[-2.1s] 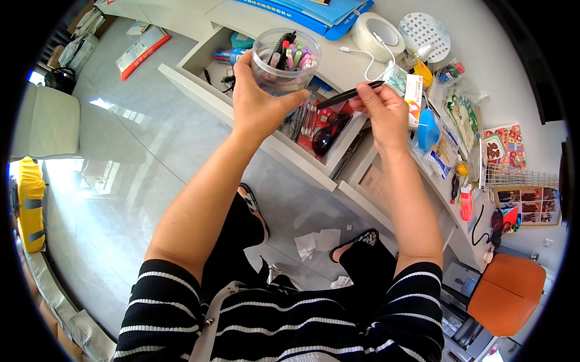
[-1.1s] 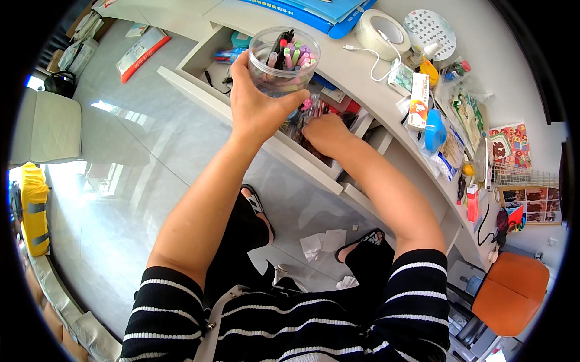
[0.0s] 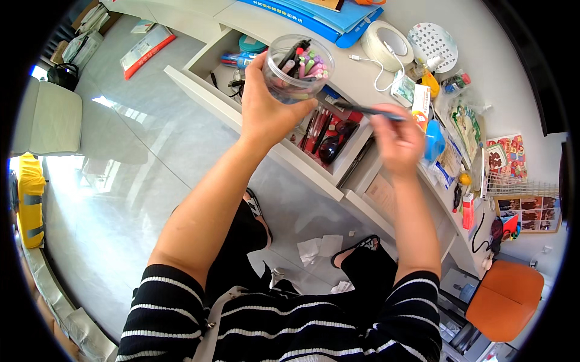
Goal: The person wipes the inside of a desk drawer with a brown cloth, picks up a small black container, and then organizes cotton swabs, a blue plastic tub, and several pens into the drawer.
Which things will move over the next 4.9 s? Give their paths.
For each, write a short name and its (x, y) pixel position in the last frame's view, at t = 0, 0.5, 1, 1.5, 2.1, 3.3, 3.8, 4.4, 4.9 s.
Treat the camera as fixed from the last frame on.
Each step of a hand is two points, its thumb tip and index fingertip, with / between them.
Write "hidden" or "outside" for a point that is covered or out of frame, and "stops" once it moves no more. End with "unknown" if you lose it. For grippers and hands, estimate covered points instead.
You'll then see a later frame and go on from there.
clear plastic jar of pens: (297, 70) (335, 101) (333, 111) (341, 110) (365, 127) (352, 121) (275, 60) (200, 43) (196, 45)
dark blue pen: (370, 110) (364, 99) (360, 97) (452, 129) (463, 177) (369, 106) (274, 42) (187, 28) (183, 27)
dark sunglasses: (336, 142) (336, 142) (336, 142) (336, 142) (336, 142) (336, 142) (336, 142) (335, 142) (325, 137)
left hand: (313, 102)/(266, 56) (331, 129)/(314, 71) (333, 136)/(324, 77) (348, 136)/(310, 70) (360, 141)/(329, 78) (343, 152)/(333, 87) (302, 85)/(246, 46) (236, 50)/(176, 38) (232, 46)/(178, 37)
right hand: (376, 118)/(378, 108) (354, 102)/(360, 85) (352, 95)/(359, 80) (446, 144)/(470, 129) (406, 169)/(429, 155) (350, 116)/(372, 84) (362, 154)/(363, 140) (338, 147)/(340, 145) (340, 126)/(333, 123)

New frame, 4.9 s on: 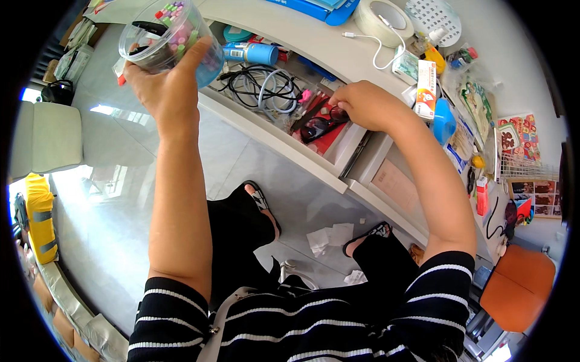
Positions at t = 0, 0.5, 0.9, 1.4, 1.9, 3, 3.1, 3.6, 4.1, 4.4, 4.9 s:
clear plastic jar of pens: (169, 43) (375, 79) (458, 190) (454, 214) (441, 212) stops
dark blue pen: (151, 28) (387, 63) (471, 186) (462, 211) (447, 205) (457, 203) (457, 203) hidden hidden hidden hidden
dark sunglasses: (324, 124) (339, 125) stops
small clear spray bottle with white top: (428, 41) (428, 41) (428, 41) (428, 41) (428, 41) (436, 45) (445, 48) (439, 82) (436, 91) (421, 127) (396, 164)
left hand: (207, 38)/(151, 38) (380, 119)/(336, 40) (429, 211)/(439, 144) (429, 226)/(445, 182) (413, 223)/(428, 178) (419, 125)/(418, 115) (415, 108)/(408, 93) (407, 91)/(408, 91) (398, 105)/(389, 95) (378, 81)/(368, 75) (368, 73)/(356, 66)
right hand: (341, 111)/(334, 108) (365, 212)/(361, 199) (408, 240)/(408, 227) (439, 229)/(453, 203) (422, 231)/(445, 195) (450, 38)/(451, 33) (463, 42)/(459, 37) (449, 78)/(433, 66) (426, 99)/(425, 81) (415, 135)/(416, 117) (386, 167)/(396, 153)

